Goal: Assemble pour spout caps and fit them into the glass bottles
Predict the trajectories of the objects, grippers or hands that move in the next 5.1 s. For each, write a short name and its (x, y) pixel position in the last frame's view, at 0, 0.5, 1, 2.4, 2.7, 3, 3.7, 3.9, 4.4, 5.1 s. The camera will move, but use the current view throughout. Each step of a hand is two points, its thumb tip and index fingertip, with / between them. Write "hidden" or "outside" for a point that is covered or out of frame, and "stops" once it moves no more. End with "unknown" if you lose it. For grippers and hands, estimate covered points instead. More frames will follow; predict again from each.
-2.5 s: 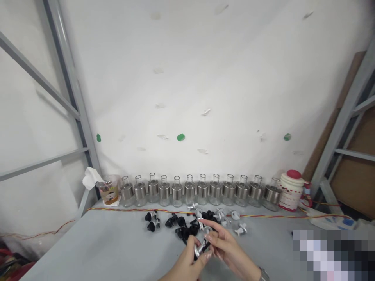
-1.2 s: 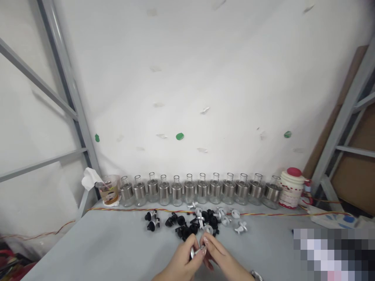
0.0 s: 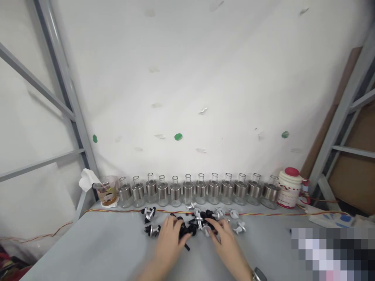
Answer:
silver spout top: (207, 230) (211, 229) (208, 229) (195, 241) (199, 244) (198, 245) (199, 244) (194, 239) (198, 243) (196, 243)
black ribbed stopper: (181, 231) (181, 227) (190, 232) (196, 233) (197, 233) (197, 235) (196, 234) (190, 228) (194, 234) (192, 234)
left hand: (187, 232)/(185, 222) (183, 220)/(183, 221) (189, 227)/(190, 229) (191, 235)/(196, 228) (195, 240)/(197, 227) (197, 240)/(199, 228) (196, 241)/(194, 231) (190, 235)/(187, 225) (196, 242)/(195, 223) (196, 238)/(195, 231)
right hand: (210, 229)/(207, 221) (208, 231)/(214, 230) (209, 224)/(205, 223) (203, 242)/(201, 232) (204, 243)/(199, 237) (203, 244)/(197, 239) (202, 239)/(197, 235) (201, 232)/(195, 254) (194, 256)/(191, 257) (197, 250)/(202, 267)

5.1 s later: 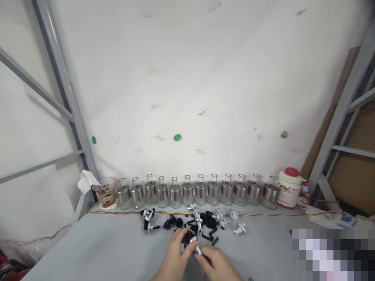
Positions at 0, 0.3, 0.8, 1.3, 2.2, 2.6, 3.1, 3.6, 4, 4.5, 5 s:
silver spout top: (196, 245) (195, 245) (194, 247) (198, 242) (193, 243) (188, 233) (186, 240) (186, 242) stops
left hand: (195, 240)/(195, 233) (194, 241)/(194, 230) (192, 243)/(197, 235) (195, 245)/(190, 219) (194, 240)/(197, 233) (184, 226)/(191, 229) (186, 226)/(191, 239) (186, 227)/(191, 244) (186, 226)/(191, 244) (186, 226)/(191, 245) (186, 227)/(194, 243)
right hand: (197, 252)/(202, 270) (196, 252)/(200, 269) (195, 258)/(195, 272) (206, 249)/(201, 255) (216, 232)/(211, 231) (223, 226)/(218, 221) (227, 228)/(218, 226) (224, 231)/(215, 228) (225, 232)/(215, 228) (223, 228)/(215, 222) (218, 227)/(214, 226)

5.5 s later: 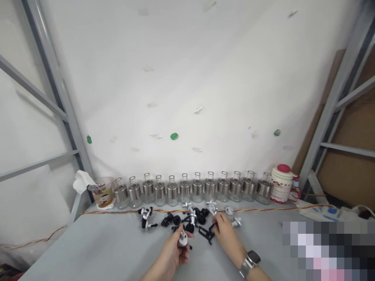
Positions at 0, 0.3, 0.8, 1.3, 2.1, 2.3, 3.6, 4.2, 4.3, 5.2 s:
silver spout top: (183, 240) (183, 236) (190, 243) (188, 243) (187, 242) (186, 240) (180, 232) (189, 232) (190, 235) (190, 238)
black ribbed stopper: hidden hidden (188, 252) (185, 250) (184, 250) (184, 249) (178, 239) (183, 236) (184, 238) hidden
thin black tube: hidden hidden hidden hidden (210, 227) (210, 227) (210, 228) (201, 227) (199, 233) (196, 239)
left hand: (182, 221)/(191, 236) (181, 220)/(189, 231) (187, 225)/(196, 248) (186, 227)/(196, 253) (184, 227)/(192, 252) (185, 224)/(193, 247) (179, 218)/(184, 230) (195, 234)/(191, 229) (197, 240)/(193, 231) (193, 236)/(197, 241)
right hand: (218, 226)/(211, 223) (216, 215)/(212, 213) (199, 229)/(195, 228) (197, 235)/(191, 233) (194, 248)/(187, 226) (197, 243)/(188, 223) (210, 230)/(212, 229) (206, 226)/(207, 235) (205, 232)/(204, 239) (201, 237)/(204, 245)

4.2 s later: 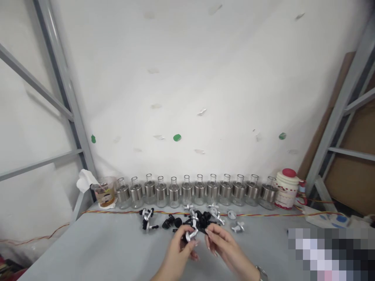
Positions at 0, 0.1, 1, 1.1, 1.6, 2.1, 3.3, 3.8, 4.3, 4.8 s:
silver spout top: (190, 236) (192, 238) (192, 242) (192, 242) (187, 241) (181, 240) (159, 215) stops
black ribbed stopper: (185, 239) (186, 241) hidden hidden hidden (178, 241) hidden (157, 216) stops
silver spout top: (217, 216) (217, 216) (217, 216) (217, 216) (217, 216) (217, 216) (217, 216) (221, 219) (197, 239) (199, 241)
black ribbed stopper: hidden hidden hidden hidden (177, 233) (177, 233) (177, 233) (176, 229) (187, 234) (195, 234)
thin black tube: (203, 231) (202, 237) (198, 243) (199, 244) (198, 247) (189, 237) hidden hidden hidden hidden
left hand: (197, 238)/(193, 233) (199, 244)/(195, 235) (195, 240)/(199, 245) (196, 241)/(198, 245) (196, 240)/(196, 250) (196, 236)/(185, 240) (167, 217)/(167, 213) (177, 232)/(178, 225) (183, 240)/(191, 227) (194, 252)/(193, 222)
right hand: (208, 230)/(209, 239) (207, 236)/(206, 243) (203, 241)/(206, 249) (206, 244)/(205, 251) (209, 249)/(203, 254) (201, 246)/(202, 254) (219, 227)/(211, 218) (224, 221)/(219, 215) (203, 244)/(196, 232) (200, 242)/(199, 249)

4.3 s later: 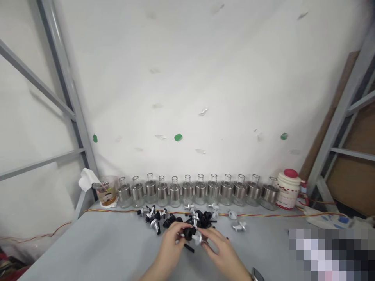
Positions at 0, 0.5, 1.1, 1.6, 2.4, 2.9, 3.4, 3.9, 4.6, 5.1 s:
silver spout top: (198, 238) (200, 240) (199, 247) (194, 244) (197, 245) (197, 247) (197, 244) (196, 247) (198, 249) (198, 250)
black ribbed stopper: (188, 233) (196, 234) (194, 238) (193, 235) (195, 239) (194, 240) (194, 237) (193, 243) stops
left hand: (184, 239)/(191, 227) (195, 251)/(194, 221) (195, 249)/(197, 226) (191, 240)/(198, 233) (198, 249)/(200, 234) (194, 249)/(199, 240) (195, 245)/(193, 228) (194, 249)/(191, 245) (197, 251)/(198, 237) (198, 253)/(195, 247)
right hand: (204, 244)/(196, 231) (201, 242)/(199, 248) (199, 245)/(198, 256) (198, 249)/(194, 253) (195, 257)/(200, 256) (194, 258)/(197, 258) (195, 253)/(200, 254) (194, 258)/(199, 260) (195, 259)/(201, 262) (196, 263)/(199, 266)

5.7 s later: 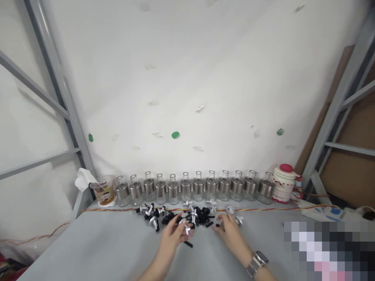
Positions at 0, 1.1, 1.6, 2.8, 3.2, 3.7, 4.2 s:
silver spout top: (187, 229) (195, 244) (187, 231) (189, 230) (190, 233) (194, 244) (189, 243)
thin black tube: (209, 225) (209, 225) hidden (208, 225) (204, 231) (199, 240) (198, 240)
small black tip cap: (217, 226) (197, 232) hidden hidden hidden hidden hidden
left hand: (185, 220)/(183, 213) (194, 229)/(199, 242) (186, 221)/(191, 228) (188, 222)/(190, 222) (189, 223)/(191, 226) (195, 230)/(199, 239) (191, 224)/(191, 231)
right hand: (217, 226)/(217, 220) (198, 231)/(197, 236) (204, 226)/(198, 223) (209, 226)/(207, 227) (206, 220)/(211, 228) (203, 228)/(205, 228) (203, 234)/(205, 237)

